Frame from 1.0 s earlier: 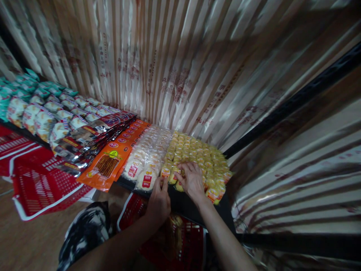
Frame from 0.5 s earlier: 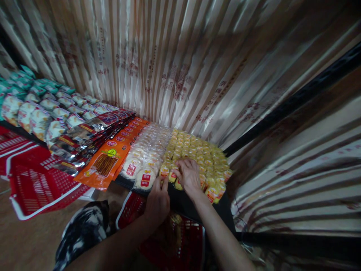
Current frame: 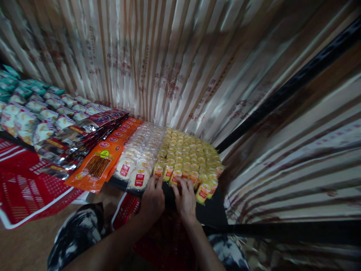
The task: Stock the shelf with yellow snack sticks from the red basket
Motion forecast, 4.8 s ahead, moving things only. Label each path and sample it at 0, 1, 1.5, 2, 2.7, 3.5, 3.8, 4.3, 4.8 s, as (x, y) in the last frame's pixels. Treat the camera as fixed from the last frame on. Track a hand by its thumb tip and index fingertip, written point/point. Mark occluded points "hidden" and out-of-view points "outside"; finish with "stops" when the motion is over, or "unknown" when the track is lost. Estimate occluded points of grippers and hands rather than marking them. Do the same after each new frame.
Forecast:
yellow snack pack with red label: hidden hidden hidden hidden (166, 226) (185, 217) (186, 198) (183, 182) (184, 181)
left hand: (160, 190)/(164, 177) (163, 237)/(165, 237) unknown
right hand: (176, 184)/(175, 180) (166, 230)/(163, 220) unknown

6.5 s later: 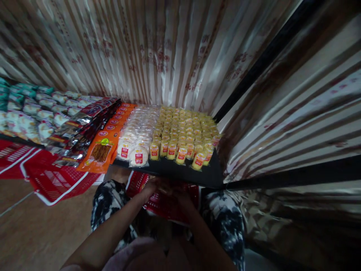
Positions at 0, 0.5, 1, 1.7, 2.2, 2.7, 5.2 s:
yellow snack pack with red label: hidden (173, 192) (186, 176) (189, 159) (188, 158) (188, 157) (191, 159)
left hand: (160, 189)/(164, 181) (168, 198)/(169, 186) (181, 178)/(186, 187) (186, 176)/(190, 167) (189, 174)/(192, 163) (193, 176)/(192, 162) (164, 192)/(171, 188)
right hand: (174, 193)/(172, 192) (184, 198)/(181, 196) (190, 182)/(189, 177) (196, 167)/(193, 164) (198, 174)/(194, 162) (204, 173)/(201, 162) (171, 196)/(167, 189)

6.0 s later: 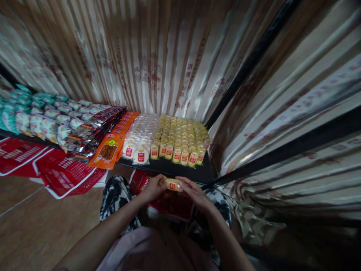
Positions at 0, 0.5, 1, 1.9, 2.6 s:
yellow snack pack with red label: (173, 185) (179, 176) (188, 173) (219, 148) hidden
left hand: (167, 185)/(167, 182) (176, 179)/(173, 181) (186, 177)/(184, 166) (218, 142)/(219, 138) (213, 146)/(213, 145)
right hand: (180, 183)/(176, 178) (183, 177)/(183, 173) (191, 174)/(194, 167) (218, 156)/(224, 150) (209, 157)/(211, 151)

